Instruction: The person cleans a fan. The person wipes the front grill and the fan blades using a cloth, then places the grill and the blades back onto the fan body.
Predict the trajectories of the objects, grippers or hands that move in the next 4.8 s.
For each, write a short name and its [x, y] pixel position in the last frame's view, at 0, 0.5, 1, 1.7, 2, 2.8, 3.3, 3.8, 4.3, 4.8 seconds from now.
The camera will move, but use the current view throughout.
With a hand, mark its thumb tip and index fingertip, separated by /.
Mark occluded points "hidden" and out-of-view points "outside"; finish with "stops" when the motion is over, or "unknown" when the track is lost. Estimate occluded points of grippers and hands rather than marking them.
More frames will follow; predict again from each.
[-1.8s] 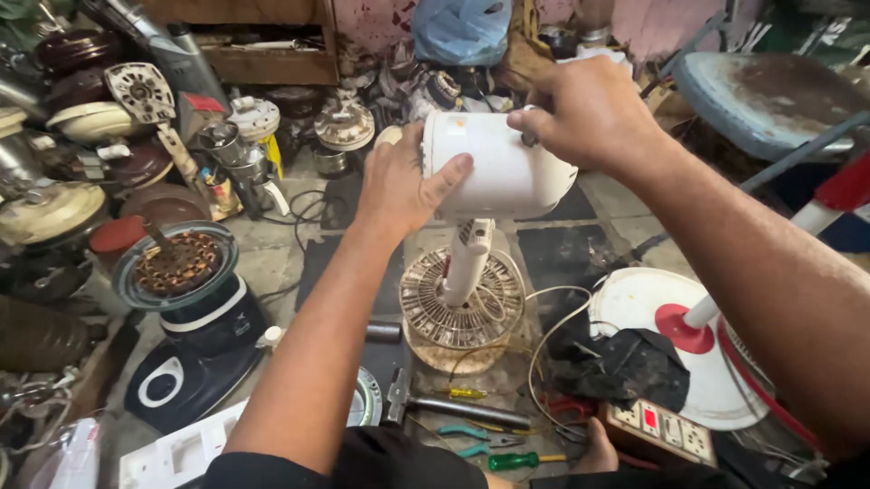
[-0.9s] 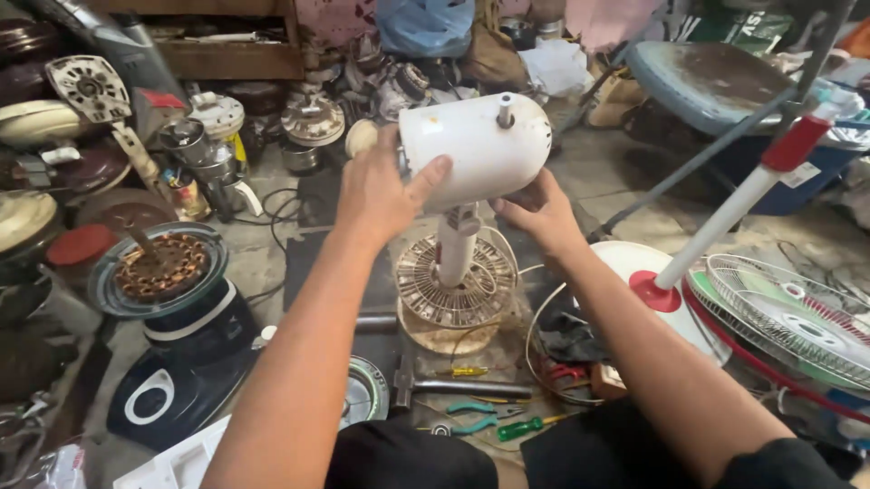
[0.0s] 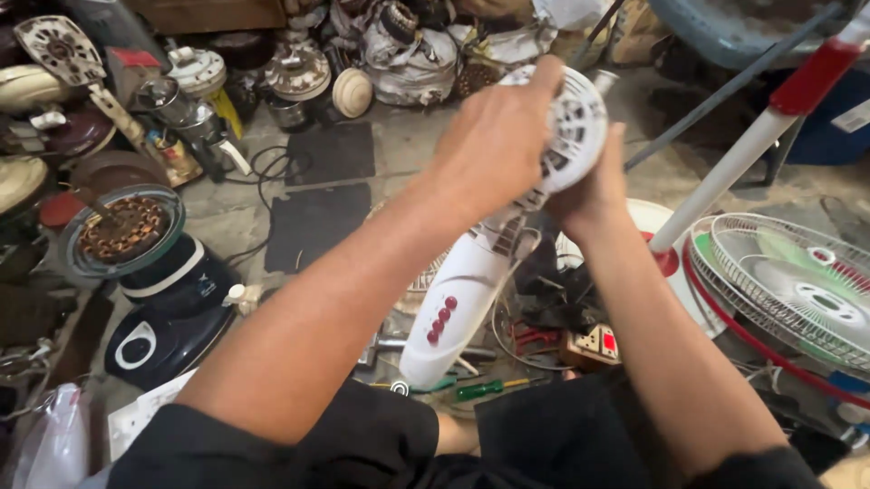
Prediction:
white fan motor body with red buttons: [514, 204] [433, 237] [458, 245] [450, 241] [456, 247] [463, 250] stops
white wire fan grill: [805, 292] [805, 292] [805, 292] [805, 292] [857, 277] [736, 234] [736, 234] [853, 270] outside [746, 256]
white plastic lock nut: [821, 255] [821, 255] [821, 255] [821, 255] [821, 255] [821, 255] [821, 255] [821, 255] outside hidden
left hand: [539, 133]/[543, 87] [419, 155]/[414, 142] [447, 195]/[443, 173] [438, 215]/[405, 179] [444, 222]/[419, 189] [451, 216]/[438, 186] [431, 227]/[409, 187] [468, 307]/[463, 280] [529, 332]/[528, 297] [591, 358]/[593, 315]
right hand: [623, 120]/[549, 107] [422, 276]/[459, 226] [467, 261]/[469, 218] [838, 327]/[855, 319] outside [514, 323]/[518, 276] [551, 284]/[567, 255] outside outside outside

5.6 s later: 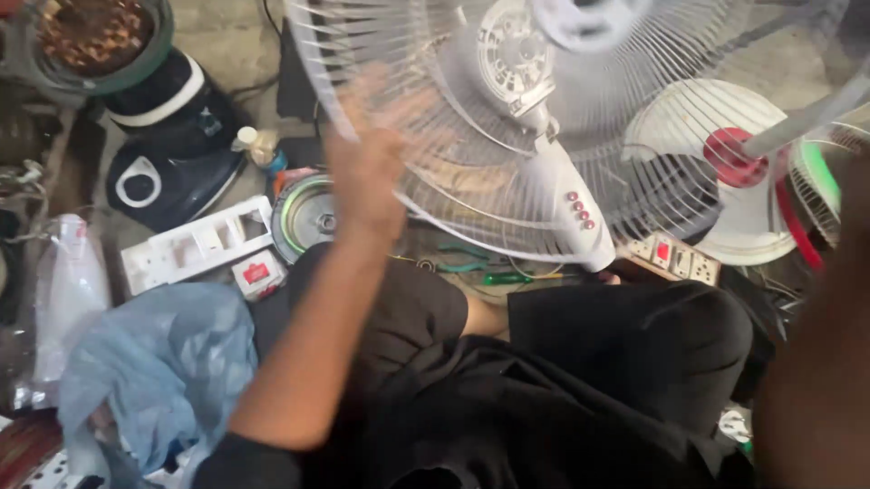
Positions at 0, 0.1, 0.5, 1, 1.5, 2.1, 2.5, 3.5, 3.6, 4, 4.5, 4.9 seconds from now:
white wire fan grill: [578, 34] [492, 39] [368, 13] outside outside outside outside hidden outside outside outside outside
black cloth: [666, 197] [666, 197] [666, 197] [702, 225] [730, 190] [749, 113] [689, 71] outside outside [850, 291] [815, 268] [749, 239]
left hand: [395, 143]/[383, 91] [340, 129]/[293, 61] [311, 132]/[254, 73] [324, 121]/[261, 69] [372, 75]/[344, 22] [528, 173]/[516, 108] [542, 191]/[555, 144] outside outside outside outside outside/[846, 139]

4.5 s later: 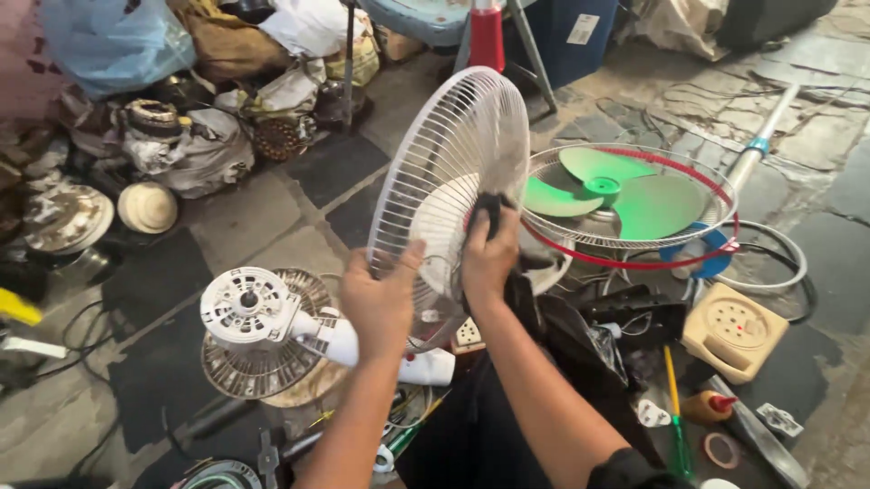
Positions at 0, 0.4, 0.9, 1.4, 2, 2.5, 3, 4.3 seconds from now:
white wire fan grill: [451, 204] [426, 213] [226, 156] [128, 131] [134, 146] [165, 151] [177, 160] [258, 150]
black cloth: [506, 258] [473, 264] [279, 232] [205, 228] [221, 233] [319, 223] [324, 222] [437, 220]
left hand: [418, 239]/[398, 257] [374, 231]/[352, 245] [117, 264]/[110, 299] [34, 258]/[44, 302] [41, 275]/[53, 306] [66, 300]/[68, 325] [93, 308]/[90, 330] [64, 339]/[99, 337]
right hand: [484, 213]/[491, 209] [503, 235]/[499, 221] [299, 236]/[285, 213] [206, 246]/[182, 227] [232, 252]/[219, 233] [307, 142]/[287, 111] [326, 156]/[298, 139] [477, 166]/[436, 161]

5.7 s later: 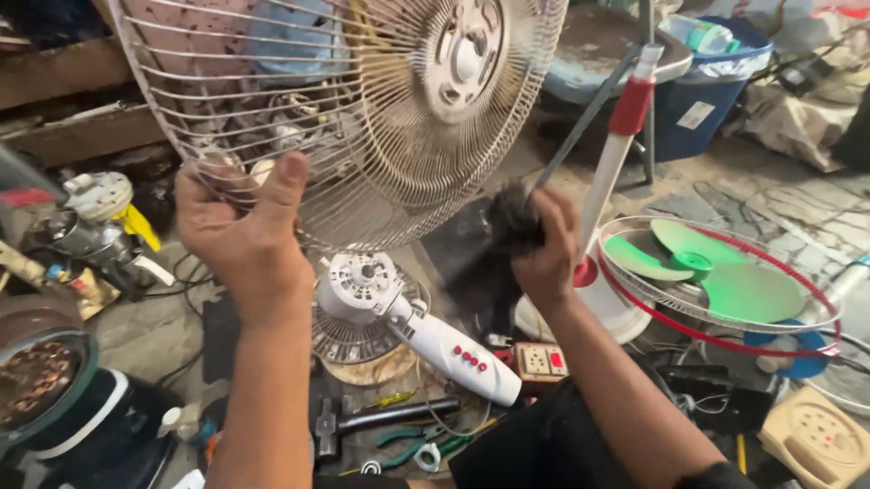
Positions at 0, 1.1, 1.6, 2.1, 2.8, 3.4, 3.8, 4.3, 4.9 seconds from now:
white wire fan grill: [408, 75] [447, 129] [446, 138] [447, 144] [409, 168] [414, 187] [441, 163] [435, 168] [442, 157]
black cloth: [500, 244] [426, 225] [421, 292] [420, 291] [428, 242] [476, 181] [403, 328] [444, 323] [495, 307]
left hand: [300, 164]/[251, 192] [352, 232]/[335, 227] [346, 233]/[329, 228] [335, 233]/[342, 238] [309, 256]/[343, 256] [282, 270]/[311, 256] [272, 254]/[303, 238] [277, 263]/[304, 242] [264, 254]/[294, 235]
right hand: [515, 235]/[521, 204] [439, 129]/[430, 106] [447, 213]/[438, 189] [431, 232]/[415, 205] [412, 163]/[408, 152] [511, 72]/[510, 50] [436, 283]/[427, 260] [467, 198]/[461, 179] [495, 240]/[489, 228]

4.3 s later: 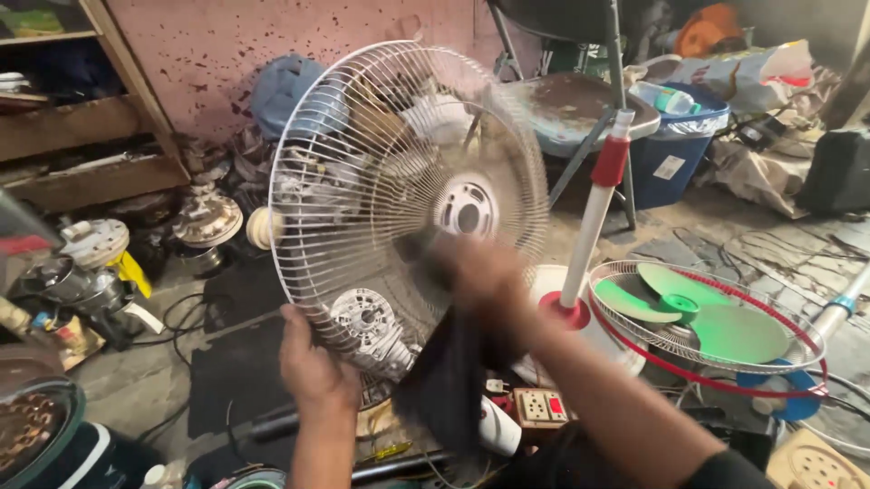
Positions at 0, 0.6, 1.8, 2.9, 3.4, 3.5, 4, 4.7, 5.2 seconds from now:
white wire fan grill: [435, 211] [442, 201] [405, 295] [393, 291] [380, 298] [378, 296] [354, 251] [374, 294] [360, 280]
black cloth: [446, 360] [494, 343] [578, 305] stops
left hand: [285, 304]/[311, 282] [274, 295]/[302, 276] [278, 387]/[306, 352] [234, 356]/[313, 326] [245, 379]/[263, 353] [244, 383]/[260, 354] [278, 406]/[257, 366] [191, 381]/[223, 363] [236, 399]/[253, 382]
right hand: [466, 239]/[460, 220] [493, 278]/[487, 266] [549, 291]/[535, 263] [527, 303]/[517, 285] [513, 294]/[503, 277] [514, 289]/[503, 272] [488, 321]/[478, 297] [475, 179]/[473, 149] [494, 295]/[482, 293]

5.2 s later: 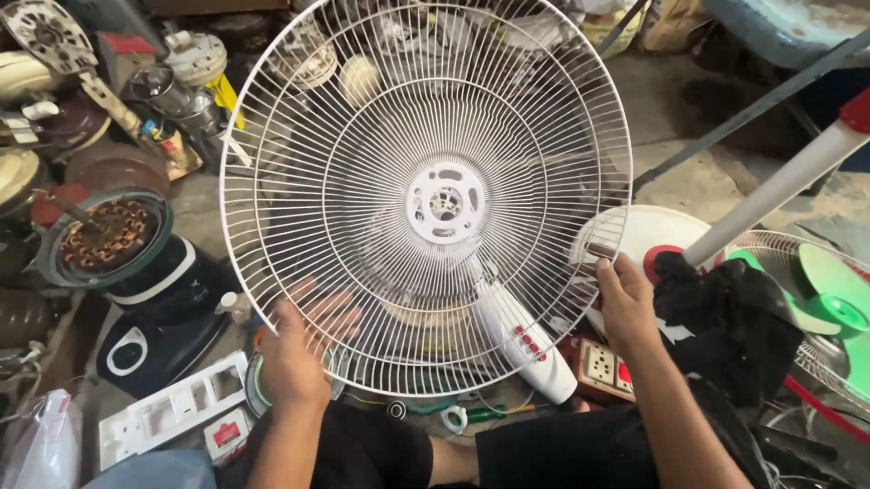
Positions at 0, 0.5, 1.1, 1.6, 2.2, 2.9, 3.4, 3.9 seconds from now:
white wire fan grill: [444, 202] [446, 211] [438, 218] [434, 216] [438, 213] [438, 218] stops
left hand: [283, 304]/[305, 285] [306, 303]/[327, 286] [314, 303]/[330, 292] [296, 280]/[316, 278] [290, 267]/[311, 267] [282, 249]/[308, 254] [291, 256]/[303, 257] [309, 279]/[310, 271]
right hand: [603, 263]/[586, 254] [590, 259]/[573, 255] [576, 259]/[560, 256] [562, 269]/[551, 272] [568, 275]/[556, 278] [559, 291]/[553, 291] [559, 290]/[556, 286] [556, 273]/[562, 269]

